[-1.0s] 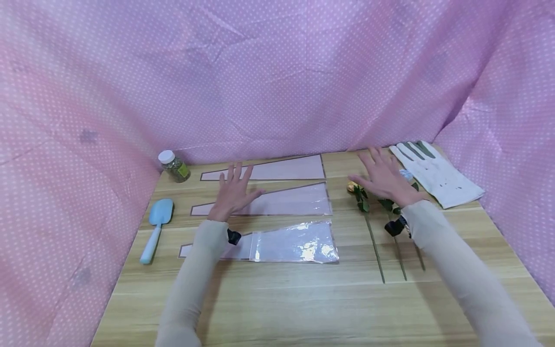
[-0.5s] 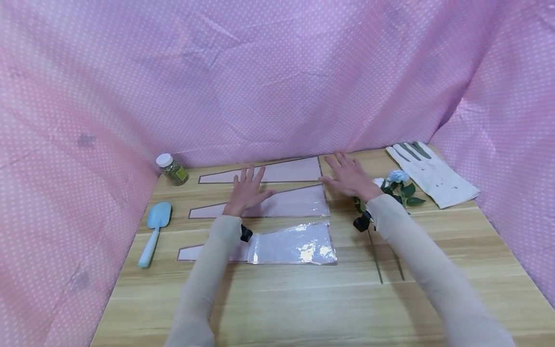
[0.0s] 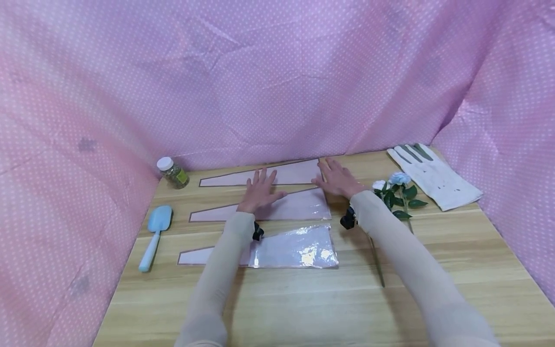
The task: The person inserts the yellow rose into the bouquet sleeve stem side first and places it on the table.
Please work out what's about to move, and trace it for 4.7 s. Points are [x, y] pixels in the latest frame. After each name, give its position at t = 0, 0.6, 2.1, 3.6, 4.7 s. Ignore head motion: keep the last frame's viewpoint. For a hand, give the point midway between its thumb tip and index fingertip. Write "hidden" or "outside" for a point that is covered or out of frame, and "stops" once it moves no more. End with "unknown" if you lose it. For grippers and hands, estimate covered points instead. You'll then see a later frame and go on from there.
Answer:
pink bouquet sleeve: [279, 173] [279, 173] [269, 173] [268, 173] [263, 176]
right hand: [315, 171] [317, 173] [318, 173] [313, 159] [314, 150]

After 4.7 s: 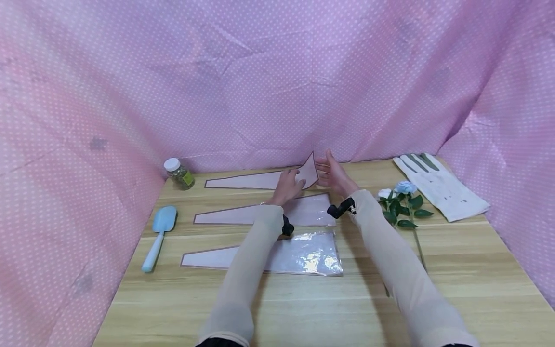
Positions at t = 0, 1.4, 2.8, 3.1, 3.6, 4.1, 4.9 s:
left hand: [300, 177] [305, 179] [309, 181] [310, 181] [309, 181] [309, 179] [314, 181]
right hand: [320, 156] [307, 168] [309, 170] [311, 170] [315, 168] [324, 172] [330, 180]

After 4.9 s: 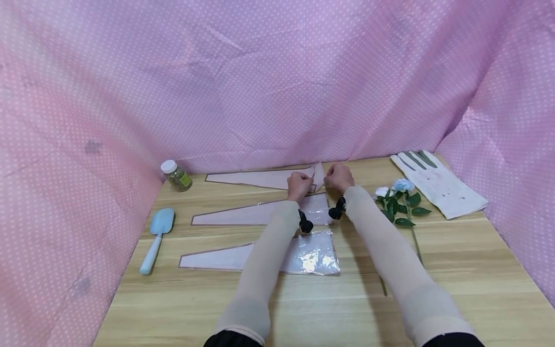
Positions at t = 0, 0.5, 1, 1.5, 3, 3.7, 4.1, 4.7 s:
yellow rose: [360, 197] [360, 197] [360, 197] [360, 197] [360, 197] [369, 218] [376, 200] [398, 176]
right hand: [327, 179] [325, 177] [332, 164] [364, 196] [376, 251] [377, 242] [378, 226] [386, 203]

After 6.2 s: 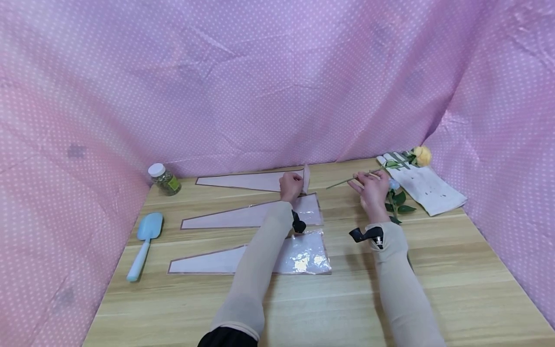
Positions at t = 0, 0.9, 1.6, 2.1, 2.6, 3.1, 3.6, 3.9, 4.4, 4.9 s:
yellow rose: [395, 166] [370, 157] [361, 155] [357, 159] [348, 164] [344, 166] [341, 169] stops
left hand: [302, 181] [301, 181] [302, 179] [307, 176] [308, 176] [311, 175] stops
right hand: [364, 173] [344, 161] [338, 162] [337, 166] [331, 168] [327, 169] [324, 171] [324, 170] stops

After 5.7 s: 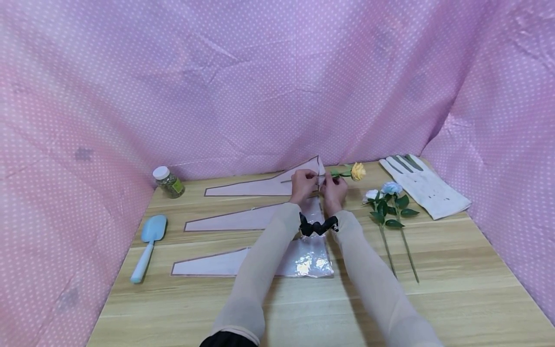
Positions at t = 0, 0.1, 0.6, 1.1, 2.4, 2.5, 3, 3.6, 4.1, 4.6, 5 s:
right hand: [326, 173] [327, 174] [329, 178] [329, 178] [341, 168] [339, 169] stops

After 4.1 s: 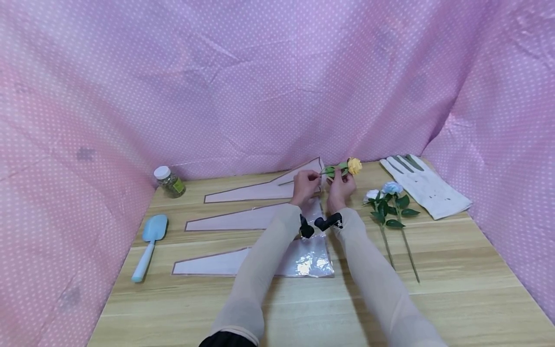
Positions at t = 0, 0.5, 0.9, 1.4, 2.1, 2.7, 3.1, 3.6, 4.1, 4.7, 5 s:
left hand: [320, 178] [318, 176] [317, 174] [316, 173] [320, 172] [322, 175] [325, 177] [315, 171] [305, 180] [306, 183] [310, 181]

